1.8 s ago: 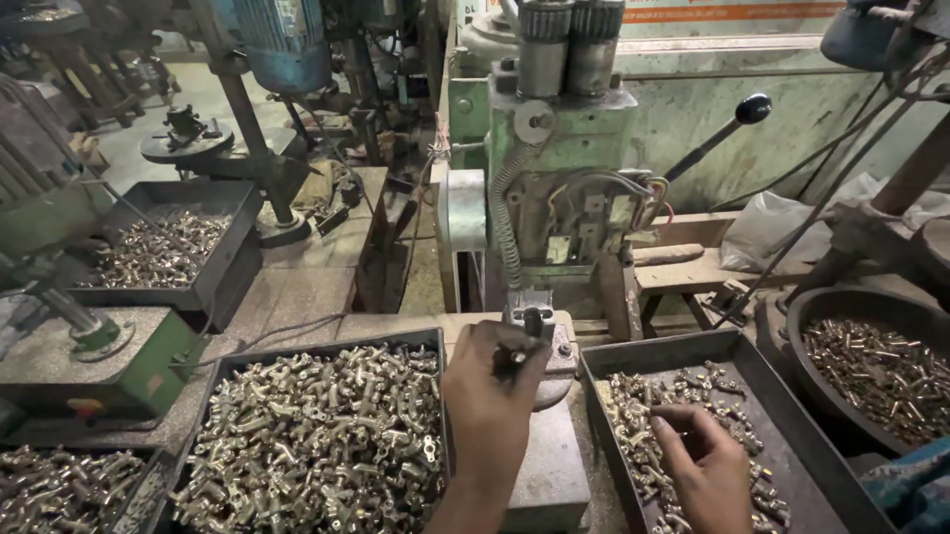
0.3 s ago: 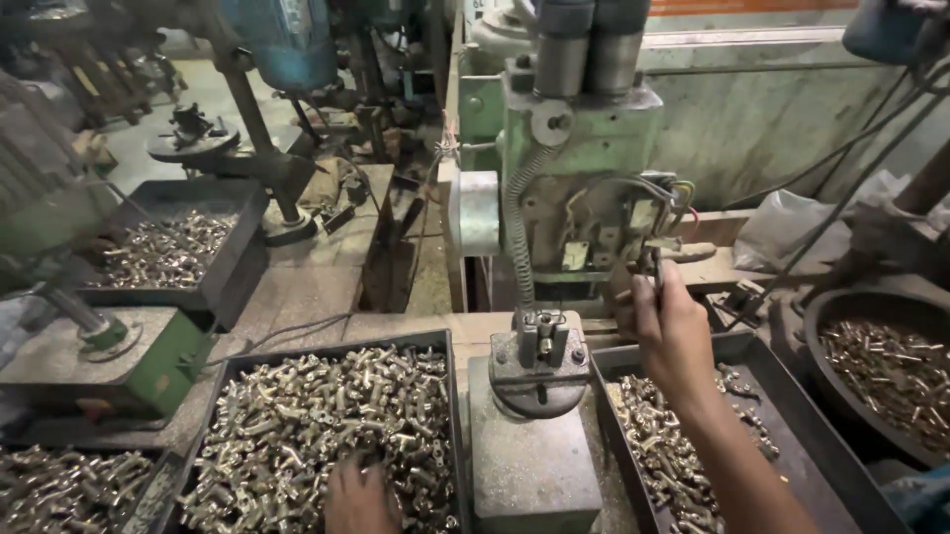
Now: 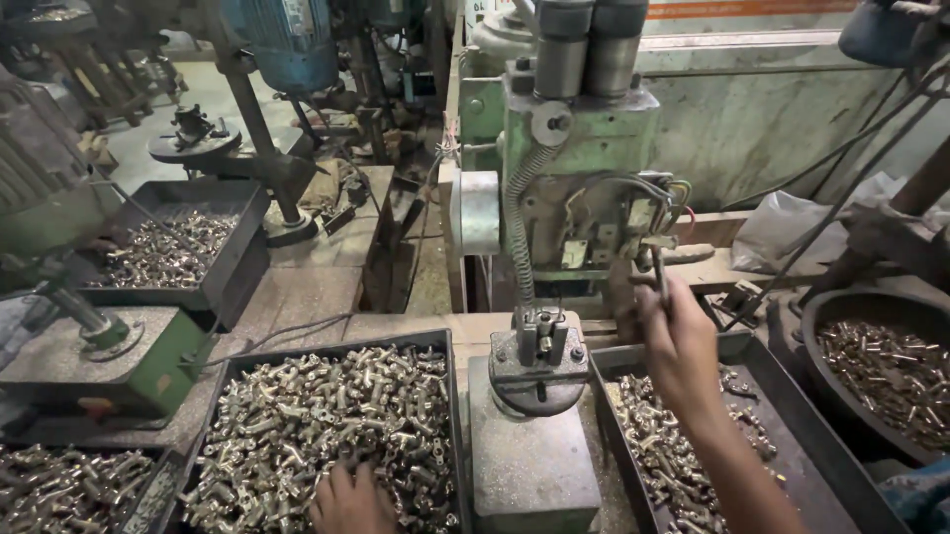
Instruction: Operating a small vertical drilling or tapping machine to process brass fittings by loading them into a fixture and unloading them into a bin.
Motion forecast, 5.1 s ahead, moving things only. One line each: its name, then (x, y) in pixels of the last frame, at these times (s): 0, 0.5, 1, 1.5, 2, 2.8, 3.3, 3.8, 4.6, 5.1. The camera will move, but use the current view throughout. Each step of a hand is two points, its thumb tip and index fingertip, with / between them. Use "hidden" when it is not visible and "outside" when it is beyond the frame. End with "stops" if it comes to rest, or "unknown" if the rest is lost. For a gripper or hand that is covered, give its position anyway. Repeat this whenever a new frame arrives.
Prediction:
black feed lever with ball knob: (659, 273) (744, 138) (744, 138) (744, 138) (734, 158) (663, 272) (753, 129) (753, 129) (753, 129) (720, 157)
small brass fitting: hidden hidden (352, 427) (530, 354) (546, 321) (548, 325) (544, 319) hidden hidden hidden
small brass fitting: hidden hidden hidden hidden hidden hidden hidden (422, 461) (546, 319) (546, 319)
left hand: (378, 490)/(367, 462) (386, 485)/(369, 476) (358, 429)/(356, 417) (532, 367)/(542, 359) (545, 344)/(537, 357) (422, 488)/(404, 466) (427, 489)/(416, 447) (422, 472)/(418, 452) (537, 361)/(535, 359) (430, 485)/(420, 456)
right hand: (645, 292)/(640, 286) (552, 356)/(554, 317) (755, 322)/(773, 303) (772, 31)/(801, 29) (763, 60)/(723, 86) (649, 289)/(635, 285) (548, 350)/(549, 309) (626, 468)/(656, 423) (674, 439)/(674, 420) (767, 101)/(735, 112)

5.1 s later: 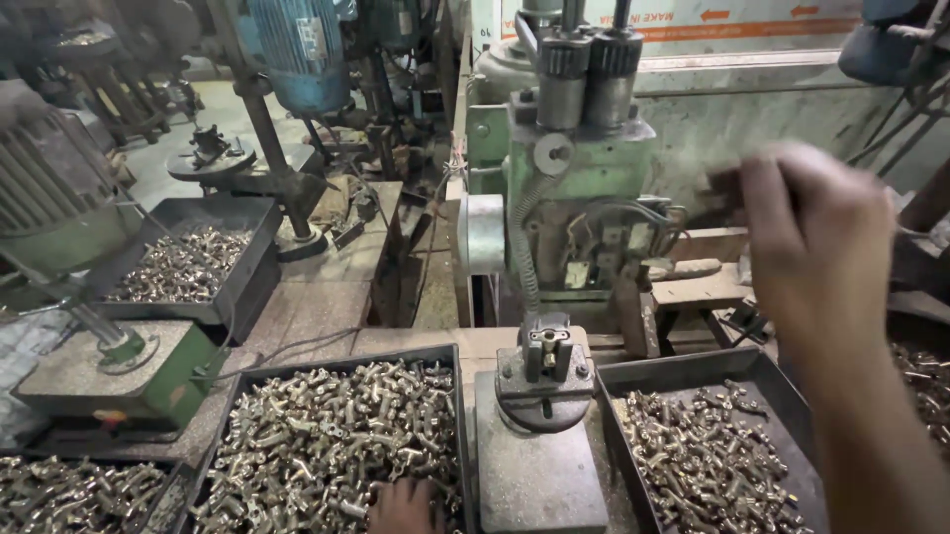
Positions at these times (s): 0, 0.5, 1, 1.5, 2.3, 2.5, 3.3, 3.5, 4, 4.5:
black feed lever with ball knob: (715, 196) (659, 290) (690, 239) (731, 171) (734, 201) (698, 300) (744, 167) stops
small brass fitting: (549, 344) (549, 344) (549, 344) (594, 383) hidden hidden hidden hidden hidden hidden
small brass fitting: hidden hidden hidden (378, 489) (553, 347) (554, 346) (554, 346) (550, 345) (560, 343) (687, 431)
left hand: (436, 508)/(426, 478) (437, 518)/(425, 488) (405, 509)/(393, 488) (387, 496)/(381, 487) (550, 416)/(554, 396) (439, 481)/(436, 447) (425, 518)/(416, 477) (425, 510)/(420, 486) (431, 508)/(420, 485) (417, 500)/(404, 490)
right hand: (753, 152)/(725, 159) (647, 297)/(653, 302) (665, 364)/(657, 345) (584, 396)/(596, 357) (760, 138)/(739, 140) (717, 327)/(702, 307) (604, 371)/(609, 339) (553, 376)/(555, 332) (561, 381)/(561, 336) (646, 469)/(678, 422)

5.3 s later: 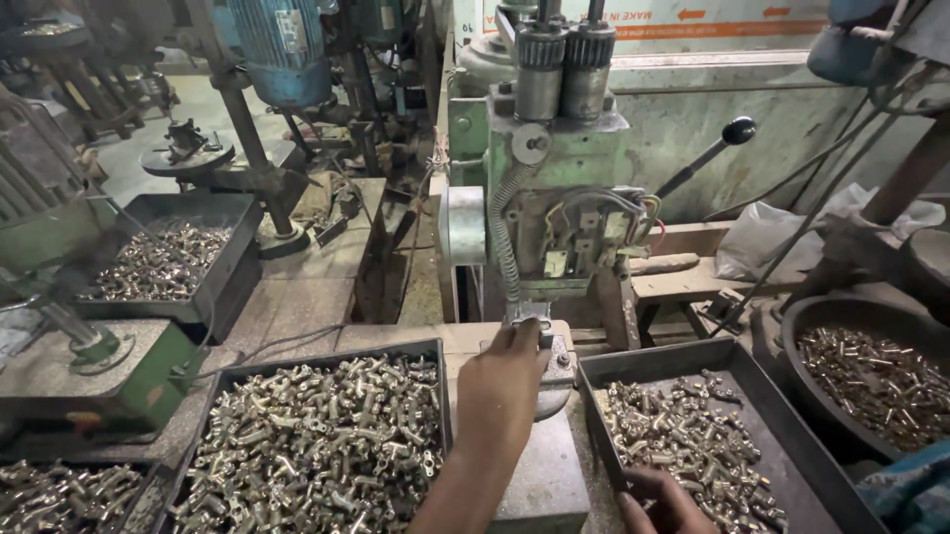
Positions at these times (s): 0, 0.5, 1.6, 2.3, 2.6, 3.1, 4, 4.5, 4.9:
black feed lever with ball knob: (704, 159) (693, 159) (699, 156) (699, 156) (696, 161) (639, 279) (706, 153) stops
small brass fitting: hidden hidden hidden (468, 398) (533, 319) (525, 332) (538, 330) hidden hidden
small brass fitting: hidden hidden hidden hidden hidden hidden hidden (425, 436) (537, 322)
left hand: (545, 354)/(534, 323) (533, 398)/(519, 352) (427, 502)/(414, 492) (466, 421)/(458, 388) (546, 350)/(534, 317) (415, 469)/(400, 447) (411, 482)/(401, 469) (435, 426)/(430, 433) (553, 352)/(536, 313)
right hand: (622, 493)/(627, 475) (744, 88)/(747, 60) (544, 373)/(554, 334) (710, 299)/(724, 276) (730, 84)/(751, 53) (636, 303)/(631, 284) (547, 362)/(554, 323) (577, 483)/(595, 446) (597, 480)/(606, 459)

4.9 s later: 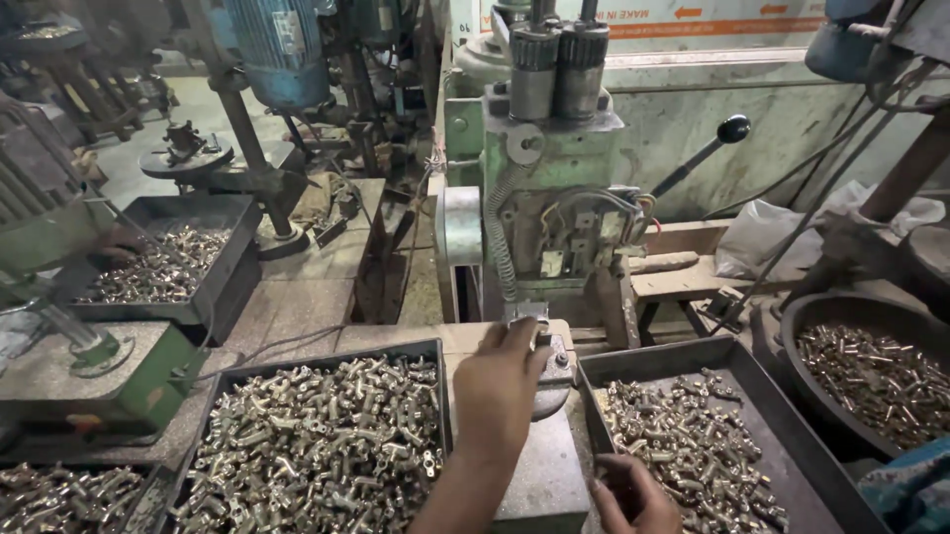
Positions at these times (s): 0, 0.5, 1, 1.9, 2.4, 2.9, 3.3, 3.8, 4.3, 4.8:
black feed lever with ball knob: (699, 157) (682, 166) (628, 281) (688, 156) (688, 156) (688, 156) (688, 156) (688, 156) (626, 280) (659, 222)
small brass fitting: (531, 325) (526, 330) (521, 338) (567, 363) hidden hidden hidden hidden hidden hidden
small brass fitting: hidden hidden hidden hidden (411, 462) (529, 341) (520, 325) (525, 327) (519, 333) (519, 333)
left hand: (548, 355)/(530, 316) (525, 395)/(516, 352) (430, 509)/(413, 464) (427, 498)/(422, 468) (413, 476)/(404, 469) (536, 363)/(528, 354) (536, 367)/(537, 350) (534, 404)/(534, 392) (424, 483)/(427, 447) (429, 477)/(425, 462)
right hand: (595, 483)/(603, 461) (742, 94)/(730, 69) (616, 301)/(619, 300) (552, 376)/(564, 336) (599, 492)/(606, 465) (612, 499)/(616, 478) (601, 492)/(605, 477) (726, 91)/(740, 78) (625, 296)/(618, 296) (622, 340)/(619, 323)

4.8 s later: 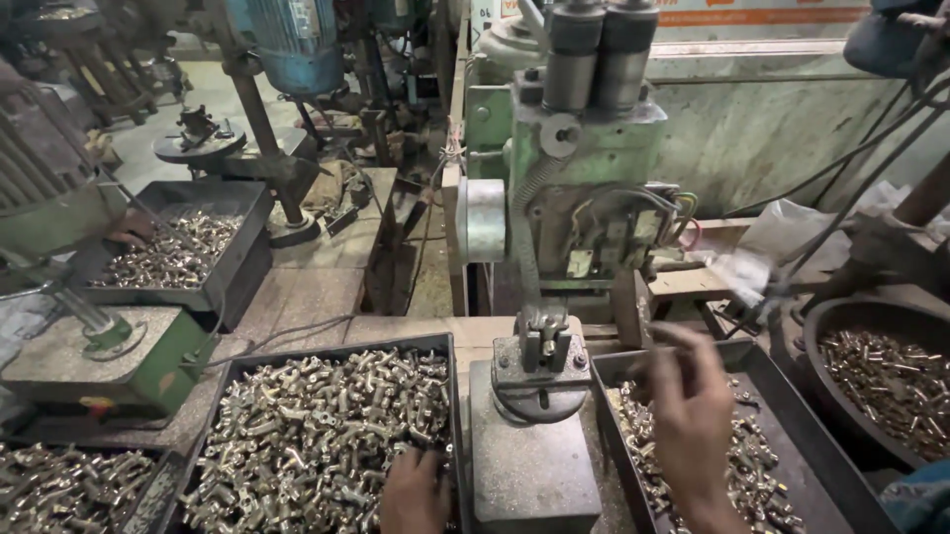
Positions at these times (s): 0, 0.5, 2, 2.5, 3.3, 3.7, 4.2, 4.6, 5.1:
black feed lever with ball knob: (700, 227) (743, 160) (688, 302) (748, 161) (748, 161) (748, 161) (748, 161) (710, 171) (662, 284)
small brass fitting: (548, 335) (612, 377) hidden hidden hidden hidden hidden hidden hidden
small brass fitting: hidden (440, 455) (548, 344) (548, 344) hidden hidden hidden hidden hidden
small brass fitting: hidden hidden hidden hidden hidden (456, 423) (546, 335) stops
left hand: (444, 478)/(441, 463) (429, 449)/(435, 427) (450, 507)/(448, 475) outside/(446, 492) (417, 464)/(412, 462) (460, 426)/(452, 404) (564, 385)/(546, 330) (513, 409)/(500, 375) (437, 514)/(434, 482)
right hand: (654, 350)/(651, 331) (599, 384)/(615, 344) (667, 340)/(664, 324) (584, 372)/(583, 354) (662, 433)/(699, 402) (618, 485)/(628, 459) (649, 459)/(654, 439) (735, 95)/(718, 114) (646, 289)/(656, 282)

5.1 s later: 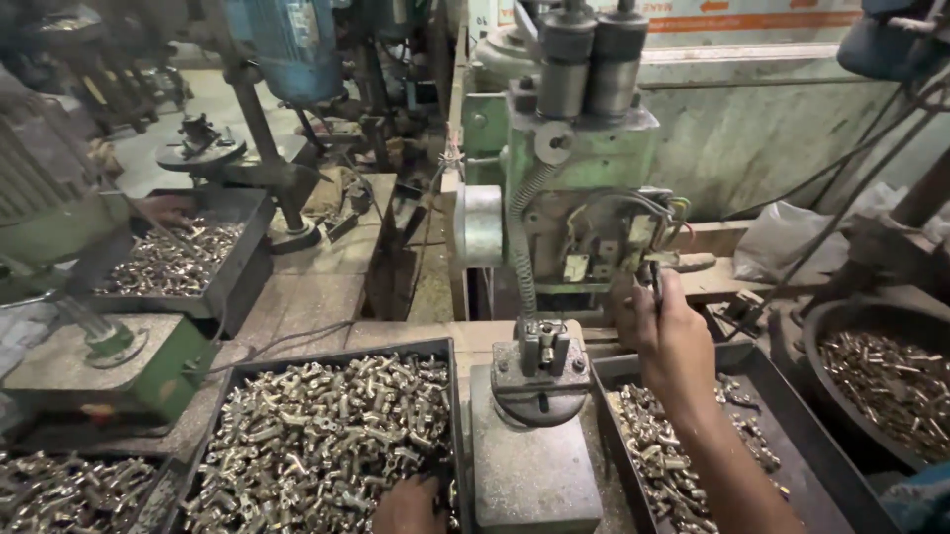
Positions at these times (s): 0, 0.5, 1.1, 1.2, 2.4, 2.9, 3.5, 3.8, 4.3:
black feed lever with ball knob: (656, 283) (727, 158) (727, 158) (727, 158) (654, 279) (731, 157) (731, 157) (731, 157) (701, 241)
small brass fitting: hidden hidden (389, 470) (399, 448) (547, 341) (547, 341) hidden hidden hidden
small brass fitting: hidden hidden hidden hidden hidden hidden (396, 456) (538, 350) (545, 343)
left hand: (436, 515)/(433, 483) (430, 507)/(434, 483) (388, 448)/(386, 455) (418, 436)/(410, 436) (453, 518)/(443, 486) (431, 473)/(417, 471) (396, 452)/(394, 444) (546, 371)/(536, 335) (491, 417)/(478, 394)
right hand: (641, 289)/(651, 281) (577, 373)/(585, 334) (652, 400)/(682, 362) (664, 385)/(687, 349) (635, 285)/(642, 287) (563, 379)/(574, 339) (696, 419)/(726, 389) (739, 292)/(756, 272) (726, 241)/(711, 227)

